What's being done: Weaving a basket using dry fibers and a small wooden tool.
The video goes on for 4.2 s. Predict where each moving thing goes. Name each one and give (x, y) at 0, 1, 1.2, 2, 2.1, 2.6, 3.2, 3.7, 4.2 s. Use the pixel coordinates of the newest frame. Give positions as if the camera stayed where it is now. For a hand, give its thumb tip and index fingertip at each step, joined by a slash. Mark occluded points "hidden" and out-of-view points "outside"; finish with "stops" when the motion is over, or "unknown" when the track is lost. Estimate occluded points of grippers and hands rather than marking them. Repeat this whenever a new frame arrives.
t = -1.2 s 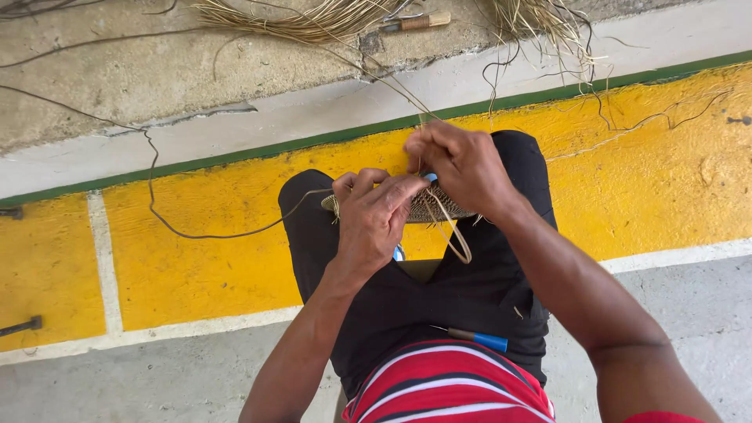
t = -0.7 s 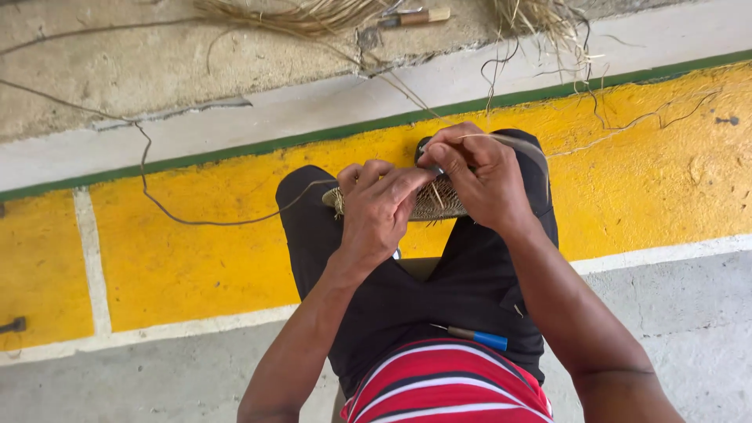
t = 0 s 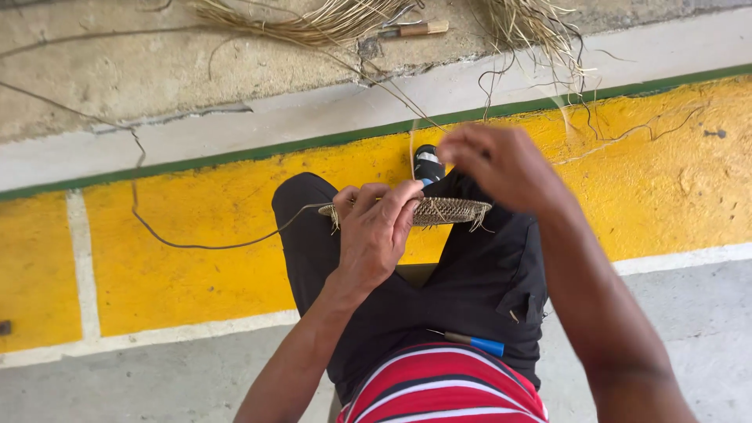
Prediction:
round woven basket base: (405, 210) (408, 222) (403, 223) (398, 222) (397, 223) (411, 229) (406, 219) (402, 215) (396, 203)
pale weaving fiber strand: (414, 135) (481, 147) (495, 149) (506, 137) (513, 140) (493, 147) (468, 160) (503, 244) hidden
left hand: (418, 203)/(420, 182) (399, 253)/(393, 235) (396, 254)/(388, 241) (414, 263)/(406, 238) (414, 259)/(408, 242) (418, 248)/(407, 235) (412, 224)/(418, 208) (415, 214)/(419, 194) (410, 174)/(423, 158)
right hand: (443, 151)/(443, 148) (450, 254)/(444, 241) (446, 254)/(437, 234) (437, 254)/(427, 236) (440, 258)/(433, 229) (445, 240)/(442, 227) (446, 214)/(440, 201) (437, 170)/(434, 170) unknown

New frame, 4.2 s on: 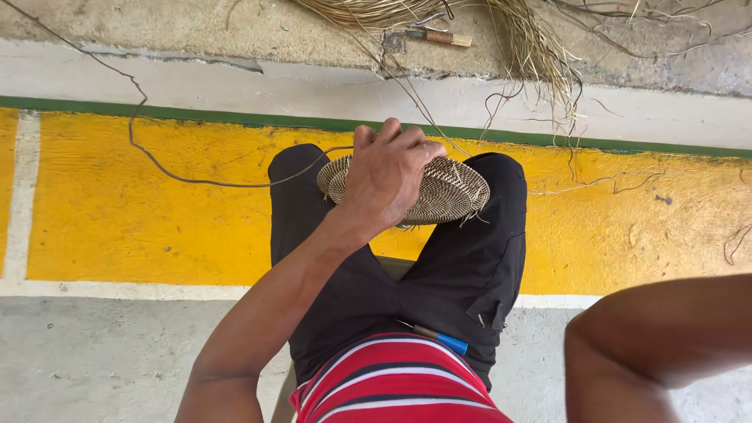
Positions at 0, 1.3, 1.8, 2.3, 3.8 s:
round woven basket base: (404, 189) (407, 190) (420, 186) (417, 190) (421, 192)
pale weaving fiber strand: hidden (509, 297) (532, 271) (462, 239) hidden
left hand: (425, 164)/(441, 153) (426, 184)/(447, 166) (423, 189)/(449, 175) (426, 185)/(448, 171) (436, 177)/(446, 160)

